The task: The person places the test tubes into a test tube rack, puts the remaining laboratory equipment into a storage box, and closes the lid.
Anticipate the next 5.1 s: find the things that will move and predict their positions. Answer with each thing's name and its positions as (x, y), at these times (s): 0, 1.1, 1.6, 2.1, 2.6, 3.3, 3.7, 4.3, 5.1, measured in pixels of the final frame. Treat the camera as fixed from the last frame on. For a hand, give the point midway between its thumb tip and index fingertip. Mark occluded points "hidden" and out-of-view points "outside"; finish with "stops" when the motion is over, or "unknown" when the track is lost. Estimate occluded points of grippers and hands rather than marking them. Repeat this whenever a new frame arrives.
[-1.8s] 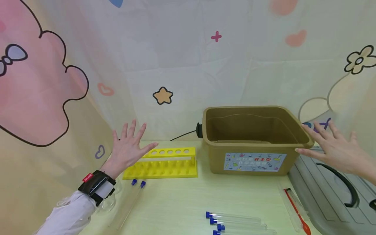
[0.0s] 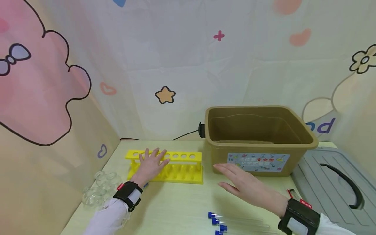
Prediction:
yellow test tube rack: (166, 167) (184, 182) (190, 182) (194, 182) (205, 183) (226, 186) (232, 185) stops
left hand: (171, 153) (189, 165) (172, 158) (170, 162) (179, 165) (197, 170) (202, 169) (184, 162) (140, 187)
right hand: (219, 172) (210, 171) (214, 172) (221, 172) (233, 171) (249, 172) (255, 172) stops

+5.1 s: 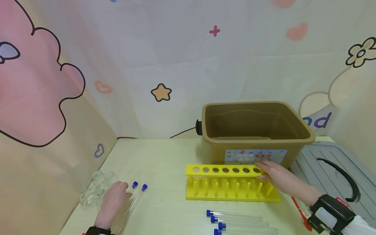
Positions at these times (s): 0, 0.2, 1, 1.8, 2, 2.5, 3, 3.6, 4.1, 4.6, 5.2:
clear test tube with blue cap: (123, 205) (123, 205) (124, 201) (130, 172) (136, 168) (160, 155) (183, 149) (192, 155) (194, 160) (195, 164) (195, 168)
left hand: (137, 186) (135, 187) (135, 185) (145, 162) (150, 157) (167, 146) (184, 144) (191, 149) (196, 154) (197, 157) (197, 160)

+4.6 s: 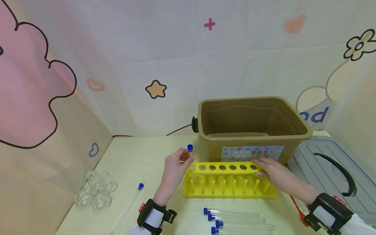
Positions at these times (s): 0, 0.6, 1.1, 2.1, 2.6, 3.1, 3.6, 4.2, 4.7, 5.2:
clear test tube with blue cap: (192, 163) (192, 167) (192, 169) stops
clear test tube with blue cap: (128, 208) (128, 208) (128, 208) (128, 208) (128, 208) (129, 208) (131, 208) (131, 195) (141, 184) (157, 173)
left hand: (193, 155) (194, 158) (191, 159) (142, 181) (144, 185) (144, 188) (143, 190) (145, 180) (155, 170) (169, 161)

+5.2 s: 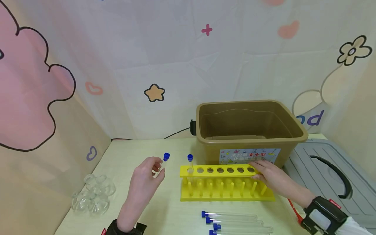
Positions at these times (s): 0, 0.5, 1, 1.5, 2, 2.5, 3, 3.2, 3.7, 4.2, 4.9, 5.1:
clear test tube with blue cap: (155, 176) (170, 163) (185, 156) (200, 160) (201, 164) (200, 163) (200, 164) (201, 165) (200, 170) (201, 173) stops
left hand: (167, 163) (177, 154) (189, 147) (199, 154) (202, 156) (202, 155) (201, 156) (201, 156) (201, 160) (202, 162) (202, 163) (199, 166)

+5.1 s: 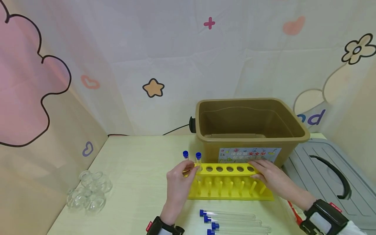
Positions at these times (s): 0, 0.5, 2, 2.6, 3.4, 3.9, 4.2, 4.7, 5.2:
clear test tube with blue cap: (237, 225) (237, 225) (237, 225) (237, 225) (236, 227) (236, 226) (237, 229) (238, 232) (240, 234)
left hand: (198, 164) (184, 164) (191, 166) stops
right hand: (249, 167) (249, 167) (246, 173) (232, 234) (233, 234) outside outside outside outside

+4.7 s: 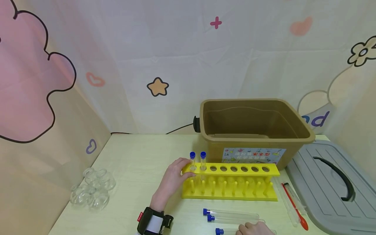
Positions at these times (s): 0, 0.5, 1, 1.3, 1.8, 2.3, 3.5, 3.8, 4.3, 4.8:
clear test tube with blue cap: (241, 232) (243, 234) (244, 234) (248, 226) (253, 204) (249, 184) (217, 157) (216, 157) (215, 166) (215, 168)
right hand: outside outside outside (245, 226) (244, 200) (239, 178) (218, 155) (216, 155) (215, 160) (216, 162)

